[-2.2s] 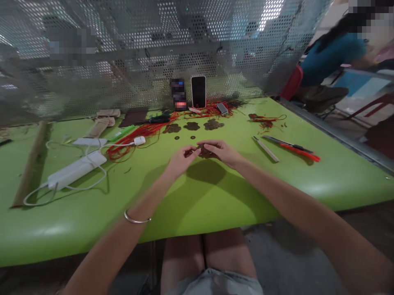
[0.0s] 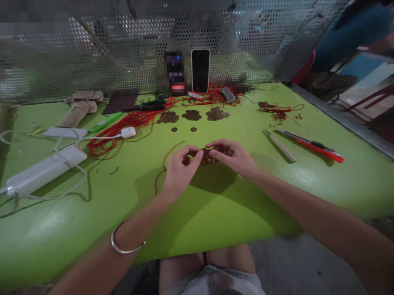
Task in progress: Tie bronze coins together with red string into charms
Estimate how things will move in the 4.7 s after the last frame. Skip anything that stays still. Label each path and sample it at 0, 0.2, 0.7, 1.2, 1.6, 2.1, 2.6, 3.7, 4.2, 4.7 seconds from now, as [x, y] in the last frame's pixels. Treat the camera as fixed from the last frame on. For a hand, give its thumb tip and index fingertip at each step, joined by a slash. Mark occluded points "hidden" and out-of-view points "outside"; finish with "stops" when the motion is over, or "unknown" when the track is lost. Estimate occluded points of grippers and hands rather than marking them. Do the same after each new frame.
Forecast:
bronze coin charm with red string: [207, 156] [208, 157] [207, 157] [207, 157] [209, 153] [214, 154] [214, 152] [215, 154] [216, 155] [213, 157]
left hand: [204, 154]/[204, 155] [204, 153]/[203, 156] [203, 153]/[203, 157] [204, 152]/[203, 153] [204, 153]/[202, 156] [208, 155]/[204, 160] [203, 153]/[201, 157] [187, 147]/[194, 141] [212, 158]/[210, 160] [209, 157]/[208, 165]
right hand: [209, 155]/[204, 149] [209, 156]/[206, 152] [207, 161]/[200, 150] [209, 158]/[202, 148] [210, 154]/[209, 147] [212, 157]/[212, 151] [212, 152]/[210, 148] [212, 155]/[211, 148] [213, 162]/[213, 155] [209, 160]/[207, 156]

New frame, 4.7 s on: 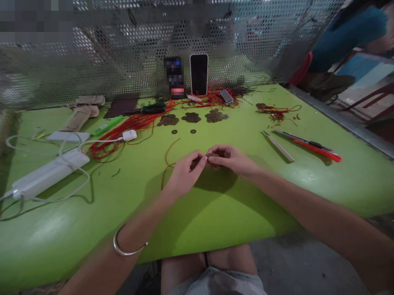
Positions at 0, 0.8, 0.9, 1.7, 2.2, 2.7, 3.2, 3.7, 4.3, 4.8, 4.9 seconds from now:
bronze coin charm with red string: [212, 158] [230, 141] [235, 137] [246, 133] [241, 138] [240, 140] [248, 133] [236, 129] [244, 127] [240, 135] [239, 135]
orange and black utility knife: [313, 147] [313, 147] [313, 147] [313, 147] [313, 147] [313, 147] [313, 147] [313, 147] [313, 147] [299, 140] [299, 140]
left hand: [208, 158]/[207, 166] [171, 139]/[169, 147] [165, 137]/[163, 145] [156, 146]/[155, 152] [160, 149]/[157, 156] [194, 144]/[189, 154] [214, 141]/[216, 136] [217, 134]/[220, 130] [230, 124]/[226, 126] [205, 130]/[203, 132] [207, 131]/[205, 133]
right hand: [208, 161]/[207, 157] [230, 139]/[229, 137] [233, 134]/[233, 133] [245, 133]/[241, 129] [239, 139]/[236, 134] [187, 155]/[188, 153] [211, 143]/[207, 151] [226, 130]/[224, 127] [230, 119]/[226, 123] [295, 142]/[297, 135] [298, 143]/[297, 141]

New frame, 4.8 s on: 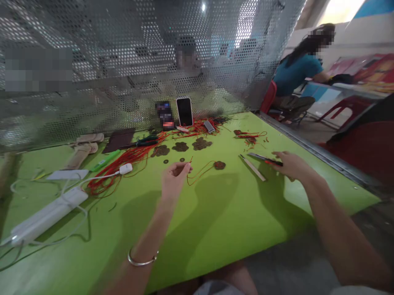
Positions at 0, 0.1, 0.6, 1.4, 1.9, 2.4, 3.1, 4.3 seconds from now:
bronze coin charm with red string: [219, 166] [218, 166] [207, 167] [210, 165] [216, 164] [216, 164] [217, 165] [213, 170]
orange and black utility knife: [271, 161] [271, 161] [204, 164] [202, 169] [204, 171] [209, 178] [210, 183] [252, 147]
left hand: [191, 164]/[189, 164] [192, 165]/[191, 165] [193, 167]/[192, 168] [199, 170]/[199, 172] [198, 169]/[200, 165] [200, 170]/[202, 176] [204, 179]/[203, 182] [181, 164]/[185, 160]
right hand: [270, 163]/[271, 155] [272, 163]/[272, 161] [201, 166]/[196, 162] [197, 166]/[205, 177] [200, 167]/[211, 178] [202, 170]/[216, 182] [202, 177]/[218, 188] [241, 146]/[246, 137]

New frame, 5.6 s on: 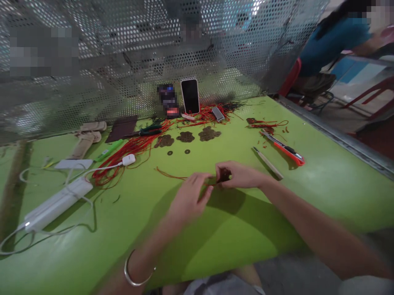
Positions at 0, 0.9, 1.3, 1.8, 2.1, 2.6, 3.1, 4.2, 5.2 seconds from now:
bronze coin charm with red string: [223, 175] [236, 160] [232, 168] [213, 188] [213, 187] [214, 185] [227, 173] [238, 156] [239, 158]
left hand: [209, 186]/[212, 179] [172, 168]/[172, 170] [163, 164]/[163, 166] [205, 185]/[207, 181] [203, 183]/[203, 190] [203, 187]/[203, 193] [184, 178]/[183, 182] [156, 181]/[149, 190] [152, 181]/[145, 192]
right hand: [218, 188]/[221, 182] [234, 164]/[234, 160] [228, 169]/[229, 165] [210, 189]/[205, 185] [210, 188]/[206, 184] [209, 193]/[209, 185] [222, 178]/[223, 173] [236, 159]/[237, 156] [238, 159]/[239, 156]

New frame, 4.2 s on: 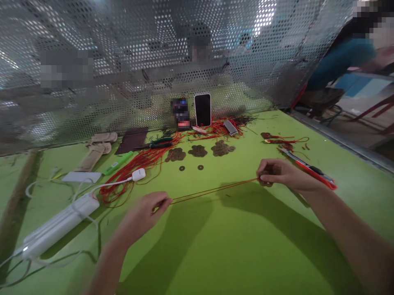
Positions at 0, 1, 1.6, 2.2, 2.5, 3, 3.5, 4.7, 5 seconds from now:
bronze coin charm with red string: [263, 177] [265, 180] [252, 173] [246, 177] [243, 178] stops
white charger plug with cable: [139, 175] [139, 175] [139, 175] [139, 175] [139, 175] [139, 175] [139, 175] [138, 177] [95, 177]
left hand: [170, 201]/[162, 211] [168, 203]/[159, 215] [163, 191]/[161, 194] [150, 209]/[165, 193] [195, 215]/[188, 189] [187, 214]/[177, 193] [168, 169]/[159, 161] [132, 183]/[132, 179] [100, 172]/[101, 172]
right hand: [260, 179]/[260, 176] [261, 179]/[261, 175] [250, 175]/[251, 172] [246, 179]/[239, 178] [248, 180]/[236, 178] stops

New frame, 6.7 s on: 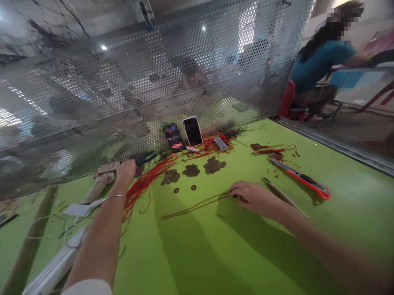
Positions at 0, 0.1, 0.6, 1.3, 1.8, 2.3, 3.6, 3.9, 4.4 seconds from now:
right hand: [240, 197]/[229, 198] [240, 197]/[229, 198] [238, 197]/[229, 197] [228, 217]/[219, 196] [228, 217]/[221, 193] [225, 226]/[217, 197] [225, 222]/[218, 194] [236, 197]/[226, 182] [238, 198]/[226, 189]

